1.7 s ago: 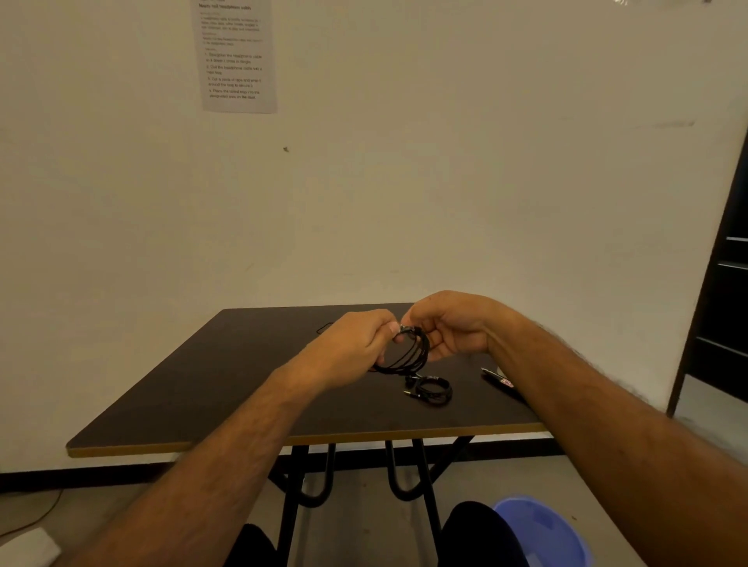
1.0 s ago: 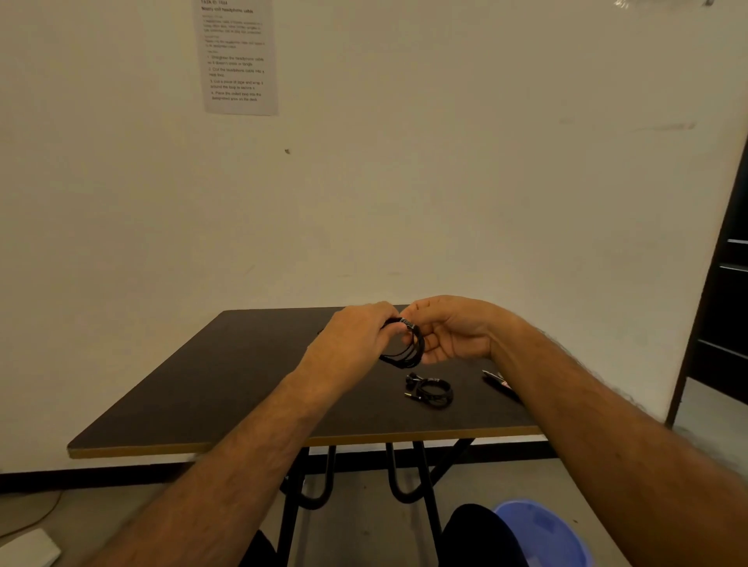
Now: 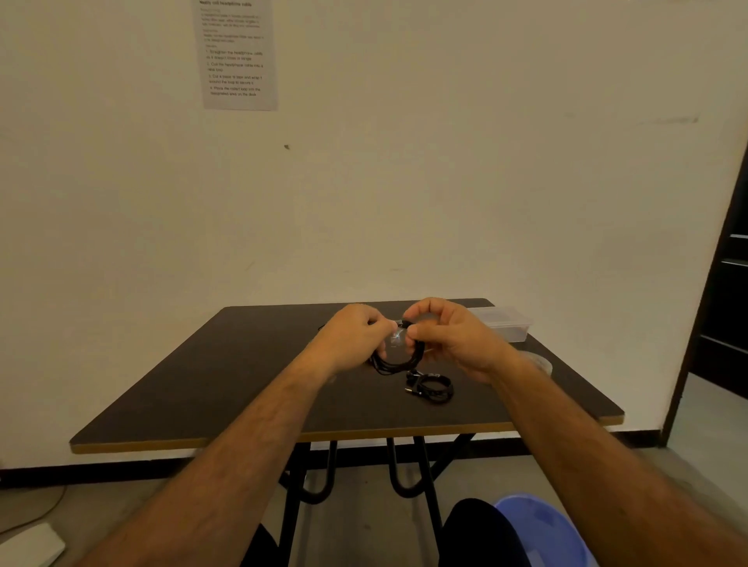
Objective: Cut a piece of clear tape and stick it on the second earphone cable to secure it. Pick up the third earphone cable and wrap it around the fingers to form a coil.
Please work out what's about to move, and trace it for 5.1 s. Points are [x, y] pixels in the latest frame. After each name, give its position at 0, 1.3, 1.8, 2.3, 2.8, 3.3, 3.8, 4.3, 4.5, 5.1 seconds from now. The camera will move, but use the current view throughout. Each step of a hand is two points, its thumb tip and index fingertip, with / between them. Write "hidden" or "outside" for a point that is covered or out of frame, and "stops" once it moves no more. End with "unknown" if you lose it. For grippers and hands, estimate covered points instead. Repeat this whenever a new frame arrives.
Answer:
black earphone cable: [397, 350] [388, 365] [399, 369] [395, 366] [393, 366] [376, 381] [367, 391] stops
black earphone cable: [320, 333] [320, 333] [320, 333] [320, 333] [320, 333] [320, 333] [320, 333] [320, 333] [320, 333] [334, 276]
left hand: [392, 319]/[390, 343] [387, 336]/[393, 344] [404, 337]/[408, 349] [398, 338]/[400, 351] [395, 333]/[394, 342] [374, 357]/[375, 362] [362, 377]/[362, 379] [361, 365]/[354, 374] [346, 353]/[343, 359] [348, 352]/[343, 345]
right hand: [408, 333]/[404, 320] [394, 337]/[386, 335] [404, 340]/[410, 338] [412, 317]/[410, 320] [389, 340]/[389, 342] [381, 361]/[379, 358] [369, 377]/[366, 379] [368, 378]/[368, 379] [373, 358]/[370, 360] [356, 350]/[352, 345]

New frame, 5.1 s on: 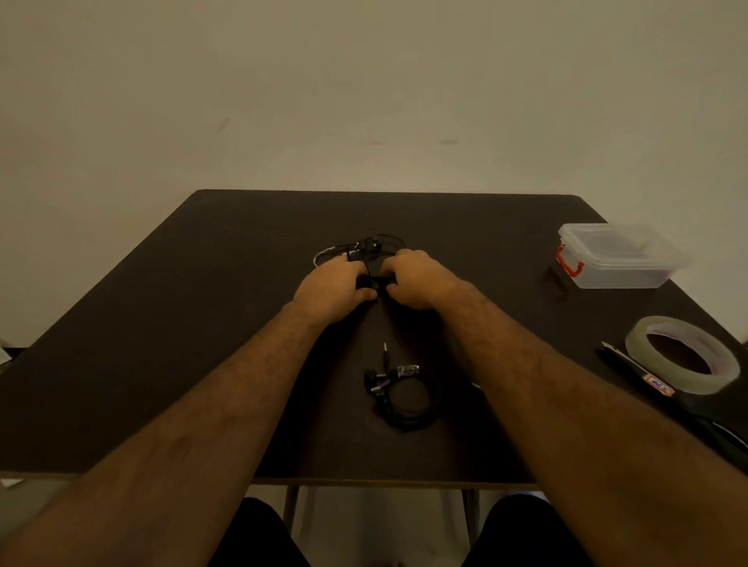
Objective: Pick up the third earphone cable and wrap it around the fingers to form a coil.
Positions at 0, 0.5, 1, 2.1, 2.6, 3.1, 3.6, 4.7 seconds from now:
black earphone cable: [367, 257] [365, 230] hidden hidden hidden hidden hidden hidden
left hand: [374, 291]/[367, 277] [360, 198]/[355, 198] unknown
right hand: [387, 287]/[381, 277] [390, 220]/[386, 216] unknown

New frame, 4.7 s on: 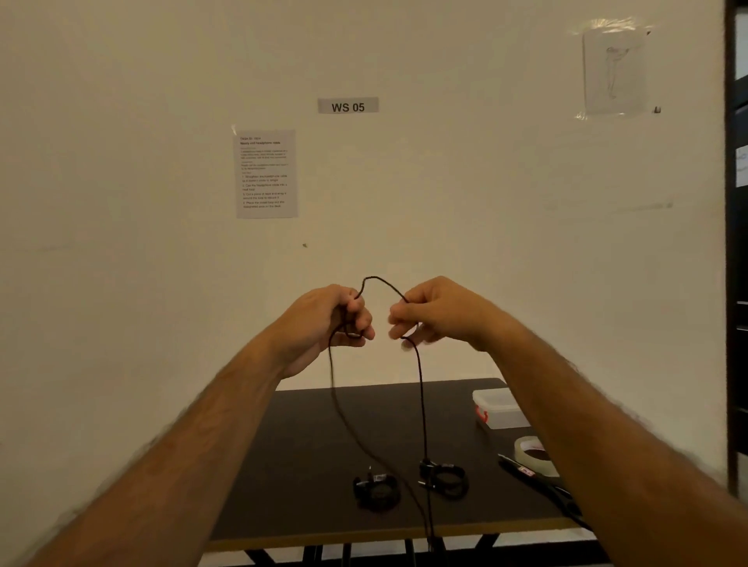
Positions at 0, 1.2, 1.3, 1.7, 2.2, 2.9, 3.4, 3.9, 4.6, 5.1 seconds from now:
black earphone cable: [375, 278] [391, 305] [395, 311] [406, 289] [410, 281] [403, 260] [415, 289] [430, 353] [367, 490] [390, 494]
left hand: [349, 301]/[353, 316] [366, 310]/[358, 331] [377, 308]/[370, 331] [365, 309]/[360, 325] [370, 313]/[364, 332] [389, 314]/[385, 341] [427, 333]/[424, 364] [437, 322]/[444, 355] [371, 406]/[396, 409] [388, 470]/[400, 519]
right hand: [392, 309]/[391, 324] [409, 325]/[391, 293] [394, 329]/[378, 316] [430, 284]/[425, 284] [444, 267]/[437, 267] [423, 249]/[422, 258] [420, 258]/[417, 264] [417, 383]/[408, 384] [376, 542]/[371, 553] [401, 490]/[394, 501]

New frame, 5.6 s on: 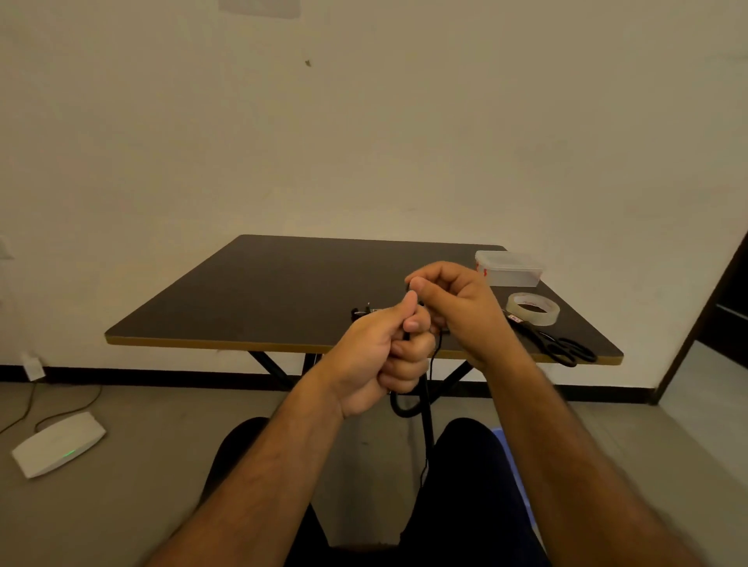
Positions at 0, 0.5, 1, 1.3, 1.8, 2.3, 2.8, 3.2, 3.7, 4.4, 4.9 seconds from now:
black earphone cable: [408, 306] [385, 297] [393, 310] [408, 294] [406, 296] [390, 253] [409, 278] [417, 279] [402, 259] [395, 269] [392, 284]
left hand: [411, 292]/[410, 332] [386, 257]/[405, 283] [391, 267]/[405, 298] [404, 264]/[411, 314] [410, 260]/[412, 295] [392, 217]/[400, 247] [412, 242]/[410, 289] [424, 238]/[421, 287] [408, 226]/[413, 253] [399, 230]/[410, 269] [392, 240]/[394, 294]
right hand: [413, 278]/[407, 284] [385, 342]/[383, 366] [400, 322]/[395, 334] [411, 286]/[411, 290] [402, 284]/[393, 294] [389, 322]/[374, 339] [413, 277]/[405, 281] [424, 246]/[421, 248] [401, 285]/[391, 301] [395, 310]/[391, 323] [388, 283]/[385, 282]

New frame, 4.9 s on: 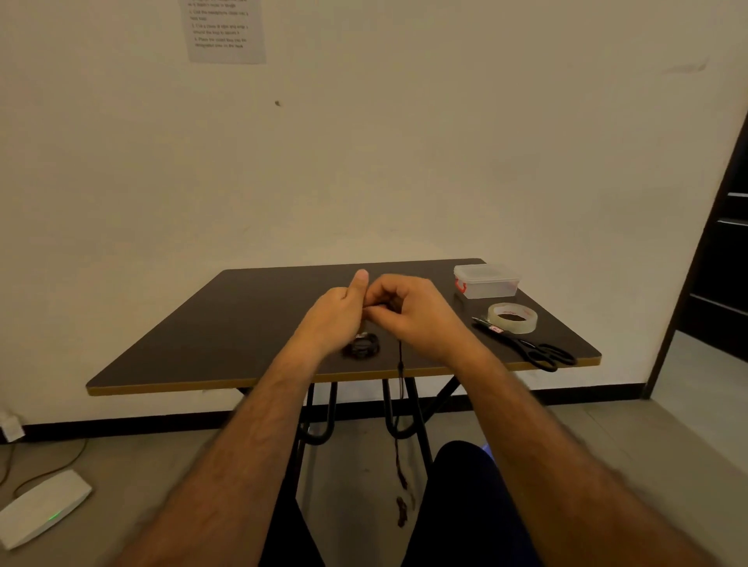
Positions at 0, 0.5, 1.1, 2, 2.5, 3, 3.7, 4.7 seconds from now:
black earphone cable: [368, 309] [372, 274] [370, 284] [385, 289] [391, 262] [363, 268] [382, 308] [356, 270]
left hand: [365, 267]/[372, 319] [368, 230]/[377, 281] [372, 234]/[386, 256] [388, 251]/[395, 298] [393, 229]/[401, 263] [360, 216]/[378, 240] [391, 267]/[396, 312] [369, 240]/[353, 279]
right hand: [364, 309]/[361, 308] [373, 246]/[365, 249] [369, 305]/[357, 322] [392, 283]/[391, 284] [383, 266]/[388, 273] [372, 312]/[354, 318] [394, 299]/[391, 301] [385, 293]/[373, 295]

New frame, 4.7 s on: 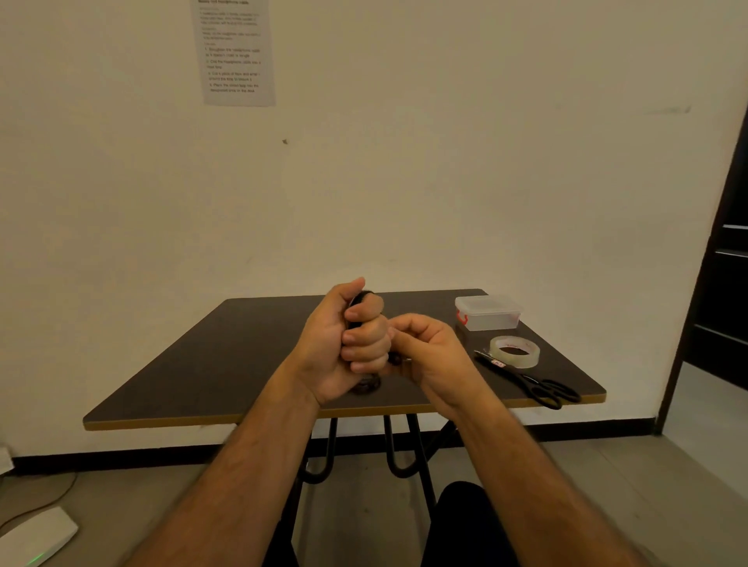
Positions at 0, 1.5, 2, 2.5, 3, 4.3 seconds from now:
black earphone cable: [358, 310] [367, 320] [362, 328] [363, 319] [352, 313] [364, 328]
left hand: [370, 281]/[354, 320] [367, 274]/[352, 328] [359, 284]/[339, 338] [342, 275]/[346, 313] [323, 270]/[329, 310] [351, 283]/[352, 323]
right hand: [386, 332]/[373, 334] [376, 327]/[362, 332] [375, 336]/[361, 336] [389, 325]/[367, 318] [369, 334]/[366, 331] [370, 341]/[363, 344]

